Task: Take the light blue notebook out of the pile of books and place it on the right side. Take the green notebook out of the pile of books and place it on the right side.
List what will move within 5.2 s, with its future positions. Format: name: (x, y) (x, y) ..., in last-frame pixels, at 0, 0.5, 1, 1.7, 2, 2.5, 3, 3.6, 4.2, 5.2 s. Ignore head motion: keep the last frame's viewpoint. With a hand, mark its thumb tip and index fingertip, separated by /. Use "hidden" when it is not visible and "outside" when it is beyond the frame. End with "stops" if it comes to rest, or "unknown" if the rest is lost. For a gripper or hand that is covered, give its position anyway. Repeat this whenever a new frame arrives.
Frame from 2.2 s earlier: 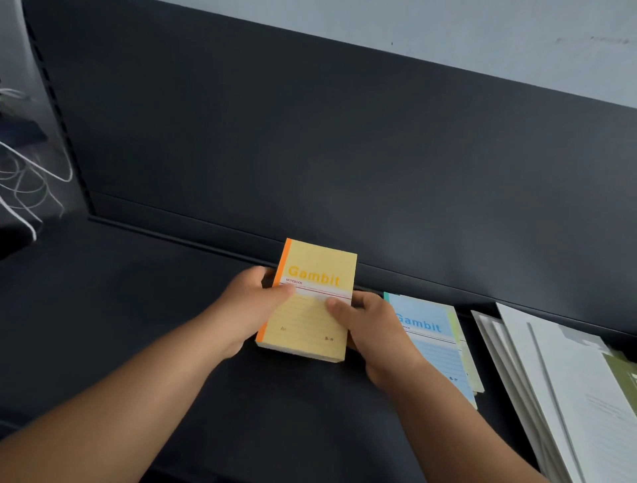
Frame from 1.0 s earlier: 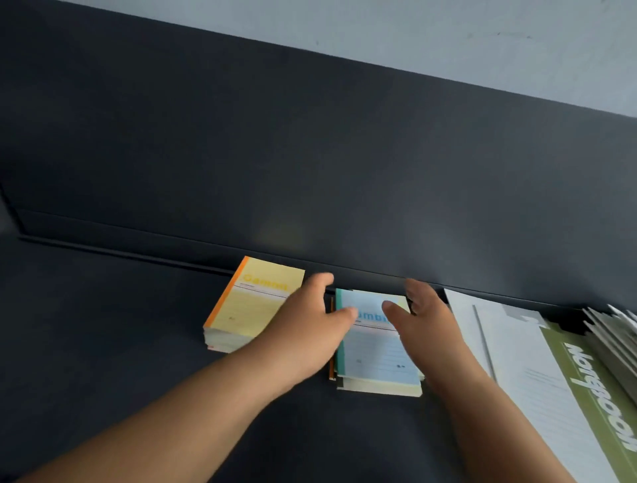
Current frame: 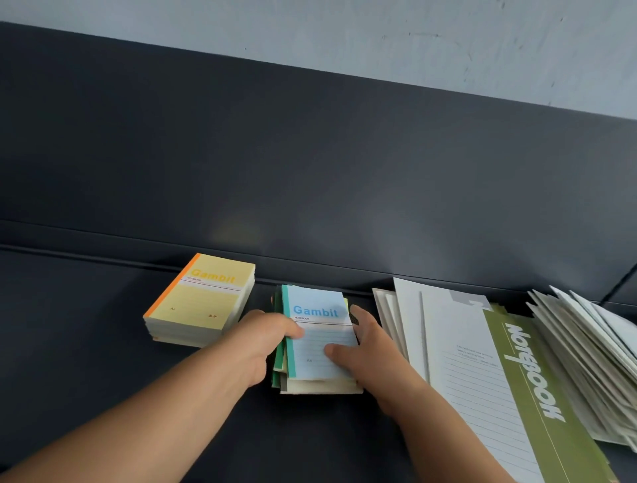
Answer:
light blue Gambit notebook stack: (318, 336) (325, 322) (321, 330) (307, 299) (245, 263) (209, 274) (208, 278) (214, 276) (205, 276) (205, 276)
green and white notebook bundle: (493, 378) (493, 378) (493, 378) (493, 378) (493, 378) (493, 378) (493, 378) (493, 378) (493, 378) (448, 377)
left hand: (301, 338)/(294, 329) (308, 338)/(305, 276) (309, 348)/(289, 258) (279, 289)/(281, 283) (221, 247)/(221, 256) (184, 264)/(186, 271) (181, 254)/(198, 279) (193, 262)/(191, 264) (316, 298)/(294, 230) (453, 378)/(432, 341)
right hand: (323, 345)/(338, 308) (338, 334)/(348, 294) (319, 352)/(337, 283) (334, 310)/(328, 296) (272, 275)/(268, 278) (222, 280)/(231, 286) (214, 263)/(213, 284) (218, 256)/(235, 270) (346, 311)/(366, 272) (498, 381)/(515, 346)

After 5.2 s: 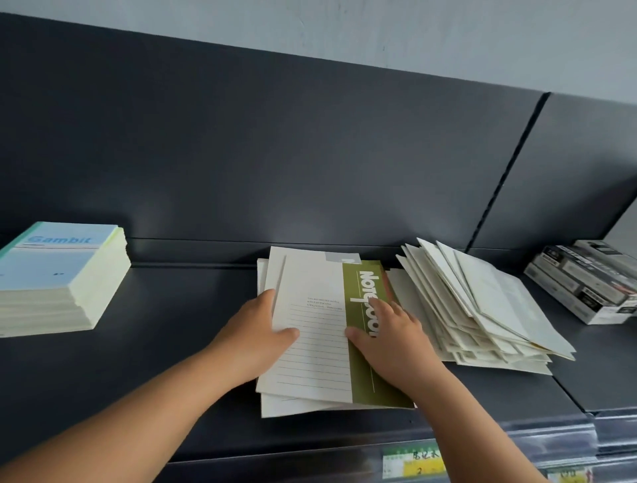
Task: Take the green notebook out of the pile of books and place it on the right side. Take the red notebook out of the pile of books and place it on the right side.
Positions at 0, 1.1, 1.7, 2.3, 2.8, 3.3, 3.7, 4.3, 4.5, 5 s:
green and white notebook bundle: (327, 331) (298, 333) (348, 225) (346, 242) (222, 292) (192, 318) (183, 324) (171, 315) stops
red and white notebook bundle: (389, 289) (389, 289) (389, 289) (389, 289) (389, 289) (389, 289) (389, 289) (389, 289) (337, 328) (348, 326)
left hand: (297, 324)/(288, 296) (258, 309)/(250, 294) (304, 237)/(300, 197) (288, 248)/(299, 231) (156, 272)/(171, 271) (152, 303)/(155, 287) (175, 310)/(155, 281) (265, 294)/(252, 263) (297, 303)/(271, 284) (310, 307)/(289, 277)
right hand: (343, 322)/(369, 291) (328, 316)/(341, 283) (394, 245)/(390, 232) (387, 265)/(378, 238) (265, 271)/(258, 269) (224, 282)/(214, 285) (202, 290)/(201, 280) (327, 294)/(343, 263) (368, 314)/(373, 302) (359, 316)/(356, 300)

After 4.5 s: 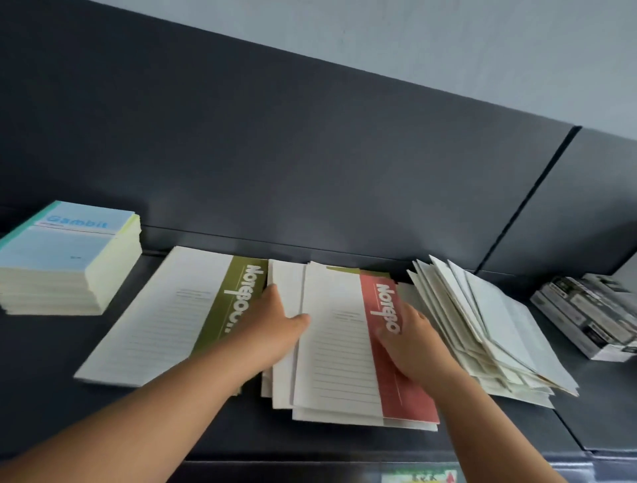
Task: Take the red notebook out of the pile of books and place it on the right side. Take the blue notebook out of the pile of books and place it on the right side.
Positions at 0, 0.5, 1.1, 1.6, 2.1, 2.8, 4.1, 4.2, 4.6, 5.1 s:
red and white notebook bundle: (352, 344) (349, 342) (357, 322) (386, 258) (382, 254) (342, 245) (197, 313) stops
blue and white notebook bundle: hidden hidden hidden (346, 351) (346, 351) (346, 351) (346, 351) (346, 351) (344, 337) (356, 337)
left hand: (309, 311)/(283, 288) (321, 315)/(302, 282) (305, 277)/(307, 273) (328, 253)/(326, 227) (323, 256)/(331, 238) (281, 236)/(284, 222) (207, 274)/(196, 249) (244, 277)/(232, 245) (321, 309)/(309, 297) (322, 319)/(313, 298)
right hand: (378, 329)/(382, 316) (368, 330)/(366, 313) (389, 293)/(386, 286) (406, 266)/(423, 238) (403, 274)/(401, 247) (373, 262)/(372, 251) (274, 290)/(273, 287) (294, 294)/(303, 271) (373, 325)/(378, 323) (376, 331)/(382, 311)

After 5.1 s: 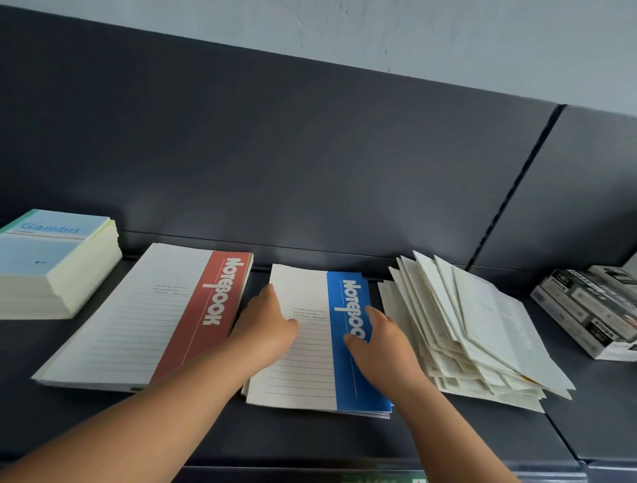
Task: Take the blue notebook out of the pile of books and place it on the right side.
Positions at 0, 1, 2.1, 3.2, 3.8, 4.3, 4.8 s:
blue and white notebook bundle: (317, 337) (331, 262) (191, 285) (168, 313) (177, 316) (174, 317) (170, 306)
left hand: (293, 319)/(285, 298) (278, 273)/(286, 238) (132, 252)/(146, 241) (134, 288)/(117, 288) (152, 252)/(125, 251) (160, 260)/(133, 241) (70, 422)/(87, 304)
right hand: (348, 330)/(357, 310) (375, 278)/(372, 265) (245, 275)/(243, 269) (190, 294)/(208, 301) (208, 263)/(222, 272) (201, 264)/(214, 271) (139, 404)/(215, 315)

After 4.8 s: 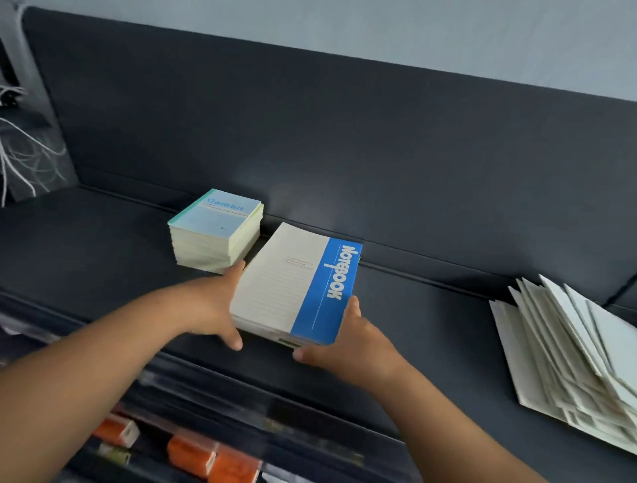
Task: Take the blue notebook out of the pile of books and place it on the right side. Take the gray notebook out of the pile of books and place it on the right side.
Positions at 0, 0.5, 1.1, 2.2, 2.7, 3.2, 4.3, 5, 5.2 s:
blue and white notebook bundle: (299, 282) (308, 283) (312, 282) (281, 278) stops
gray notebook bundle: (602, 344) (602, 344) (602, 344) (602, 344) (584, 360) (572, 356) (543, 267) (458, 291) (463, 292)
left hand: (241, 351)/(251, 266) (244, 341)/(258, 274) (250, 338)/(255, 281) (528, 335)/(486, 279) (621, 339)/(600, 338) outside/(581, 326) (567, 297)/(572, 258) (469, 302)/(452, 258) (477, 307)/(452, 248)
right hand: (293, 350)/(344, 296) (311, 353)/(338, 315) (305, 349)/(336, 313) (564, 335)/(577, 296) outside outside (612, 306)/(606, 290) (519, 300)/(519, 284) (508, 301)/(510, 277)

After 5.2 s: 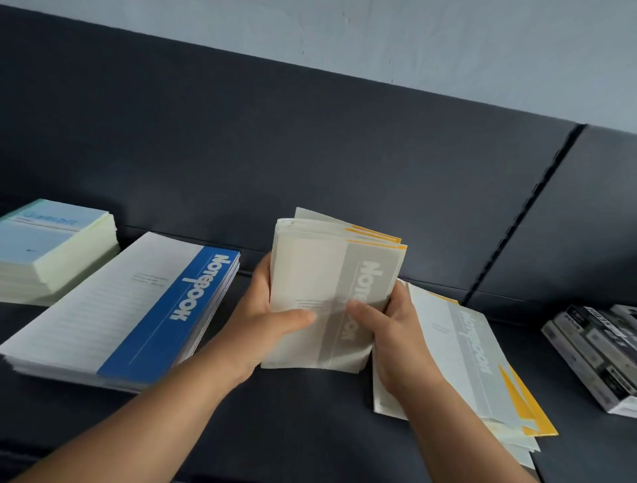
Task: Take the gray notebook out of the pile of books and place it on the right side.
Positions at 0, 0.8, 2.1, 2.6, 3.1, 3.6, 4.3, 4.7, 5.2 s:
gray notebook bundle: (328, 297) (329, 298) (313, 326) (312, 325) (301, 322) stops
gray notebook bundle: (461, 364) (461, 364) (461, 364) (461, 364) (461, 364) (476, 366) (518, 378) (536, 360) (611, 367)
left hand: (312, 319)/(298, 254) (309, 306)/(308, 239) (289, 301)/(269, 279) (293, 297)/(270, 275) (402, 307)/(376, 270) (442, 335)/(386, 305) (487, 355)/(472, 360) (509, 360)/(485, 333) (593, 370)/(529, 293)
right hand: (348, 308)/(357, 280) (348, 314)/(361, 260) (344, 318)/(354, 304) (343, 318)/(343, 307) (432, 318)/(443, 289) (495, 355)/(500, 344) (521, 365)/(521, 336) (542, 362)/(537, 341) (601, 358)/(578, 319)

